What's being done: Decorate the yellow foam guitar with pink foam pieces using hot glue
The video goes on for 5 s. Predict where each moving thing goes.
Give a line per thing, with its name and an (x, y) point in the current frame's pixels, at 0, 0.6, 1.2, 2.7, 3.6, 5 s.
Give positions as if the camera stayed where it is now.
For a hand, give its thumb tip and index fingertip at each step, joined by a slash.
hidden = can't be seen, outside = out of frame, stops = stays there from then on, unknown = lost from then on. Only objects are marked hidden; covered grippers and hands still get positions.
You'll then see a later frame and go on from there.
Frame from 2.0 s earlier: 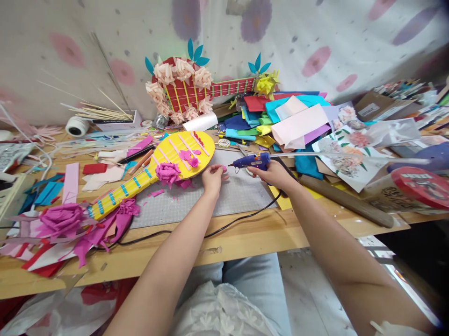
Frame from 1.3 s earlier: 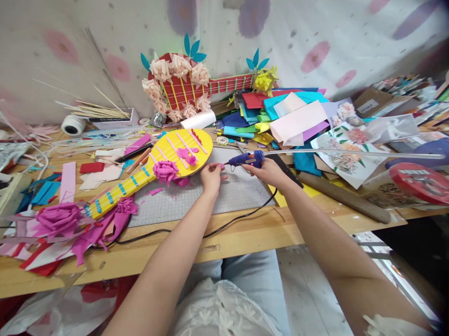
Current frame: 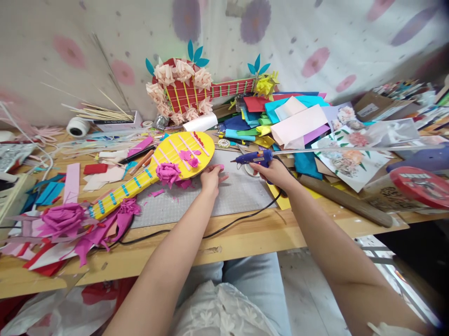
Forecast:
blue hot glue gun: (255, 158) (237, 155) stops
small pink foam piece: (222, 167) (222, 170) (208, 170) (193, 163) stops
left hand: (221, 166)/(219, 166) (221, 166)/(209, 160) (207, 171)/(209, 150) (180, 147)/(178, 138) (197, 169)/(194, 150) (189, 167)/(195, 148)
right hand: (249, 164)/(255, 174) (232, 162)/(237, 161) (216, 169)/(217, 166) (207, 164)/(205, 166) (201, 168)/(199, 169) (205, 171)/(198, 160)

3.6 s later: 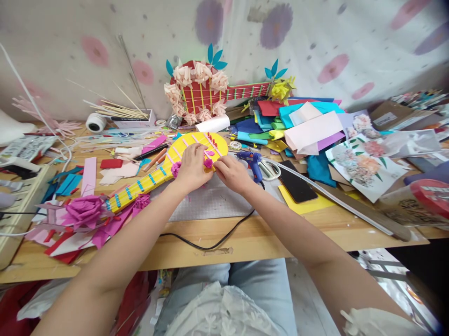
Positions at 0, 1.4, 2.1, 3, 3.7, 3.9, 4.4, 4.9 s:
small pink foam piece: (208, 163) (208, 163) (202, 155) stops
small pink foam piece: hidden hidden hidden hidden hidden hidden (192, 146) (244, 185)
left hand: (210, 169)/(209, 150) (203, 166)/(210, 148) (189, 152)/(187, 155) (201, 155)/(198, 153) (196, 150)/(196, 149) (195, 149)/(196, 150) (196, 146)/(194, 147) (241, 182)/(238, 177)
right hand: (215, 168)/(213, 169) (218, 171)/(212, 160) (237, 173)/(235, 175) (236, 174)/(234, 176) (235, 176)/(233, 178) (235, 176)/(233, 178) (252, 177)/(261, 180) (245, 164)/(250, 167)

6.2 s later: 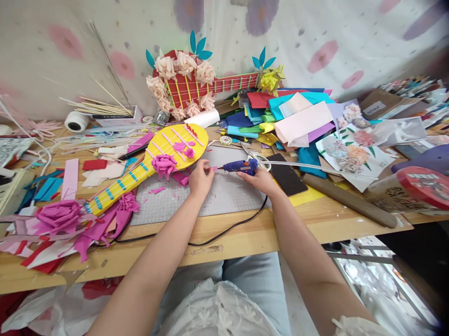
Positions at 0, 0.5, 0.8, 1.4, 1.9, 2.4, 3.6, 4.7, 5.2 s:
blue hot glue gun: (241, 166) (241, 166) (239, 165) (238, 154) stops
small pink foam piece: (214, 170) (214, 169) (214, 169) (215, 168) (214, 165) (211, 160) (205, 161) (190, 149) (190, 149)
left hand: (211, 169)/(209, 163) (212, 169)/(210, 163) (212, 169)/(210, 163) (211, 166)/(209, 161) (212, 164)/(206, 155) (212, 162)/(202, 159) (209, 162)/(201, 164) (191, 153)/(192, 149) (191, 153)/(191, 149)
right hand: (237, 173)/(239, 172) (235, 172)/(239, 174) (235, 172)/(238, 169) (231, 159)/(236, 163) (236, 163)/(245, 155) (213, 163)/(216, 158) (206, 161)/(211, 166) (199, 153)/(203, 149) (197, 155)/(198, 151)

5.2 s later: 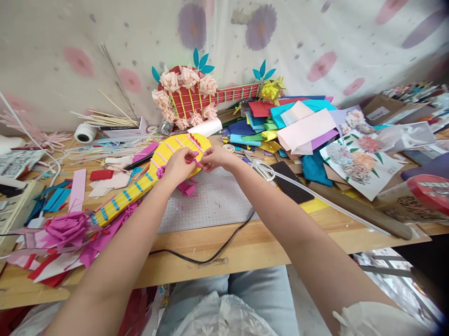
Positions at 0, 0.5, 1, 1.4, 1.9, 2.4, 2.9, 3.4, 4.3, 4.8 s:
left hand: (195, 163)/(195, 159) (195, 162)/(195, 158) (195, 163)/(195, 158) (188, 155)/(188, 152) (184, 153)/(185, 150) (177, 157)/(181, 151) (168, 151)/(170, 150) (175, 154)/(172, 156) (182, 159)/(179, 157) (183, 158)/(180, 158)
right hand: (201, 165)/(202, 161) (198, 160)/(199, 163) (201, 165)/(198, 165) (200, 166)/(198, 166) (199, 165)/(196, 160) (204, 167)/(198, 161) (206, 170)/(202, 164) (231, 182)/(233, 182) (234, 172)/(244, 168) (236, 173)/(244, 168)

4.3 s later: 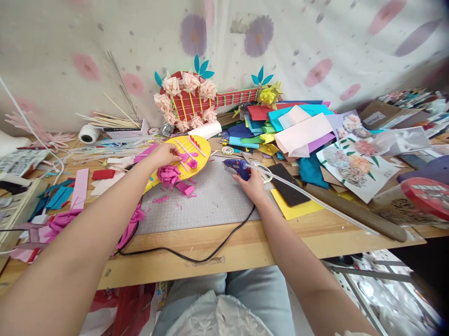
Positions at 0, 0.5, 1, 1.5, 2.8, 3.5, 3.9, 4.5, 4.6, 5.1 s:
small pink foam piece: hidden hidden hidden hidden hidden hidden (171, 157) (175, 151) (187, 157) (216, 181)
left hand: (182, 160)/(179, 158) (183, 159)/(180, 159) (180, 157)/(175, 163) (177, 159)/(176, 162) (180, 160)/(177, 158) (177, 161)/(168, 159) (174, 158)/(166, 158) (177, 151)/(175, 152) (189, 158)/(187, 157) (216, 182)/(214, 180)
right hand: (232, 173)/(242, 170) (234, 175)/(243, 169) (234, 175)/(243, 170) (235, 175)/(243, 170) (236, 176)/(244, 170) (236, 177)/(244, 170) (236, 177)/(243, 170) (234, 175)/(241, 171) (232, 176)/(239, 173) (238, 178)/(244, 184)

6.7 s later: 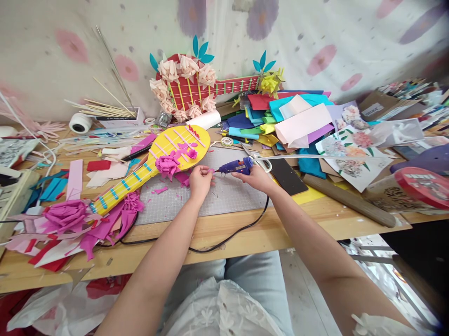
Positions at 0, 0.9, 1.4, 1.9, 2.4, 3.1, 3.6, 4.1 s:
blue hot glue gun: (236, 166) (232, 152) stops
small pink foam piece: (212, 173) (215, 173) (214, 158) (204, 155) (203, 157) (196, 165) stops
left hand: (213, 170)/(209, 169) (218, 171)/(209, 170) (212, 159)/(207, 156) (203, 160)/(196, 151) (204, 165)/(198, 154) (196, 166)/(184, 166) (172, 157)/(161, 154) (171, 156)/(164, 146)
right hand: (231, 173)/(237, 175) (226, 157)/(232, 160) (232, 173)/(238, 173) (202, 158)/(206, 161) (200, 158)/(205, 162) (195, 167)/(199, 169) (195, 164)/(203, 167) (196, 164)/(202, 164)

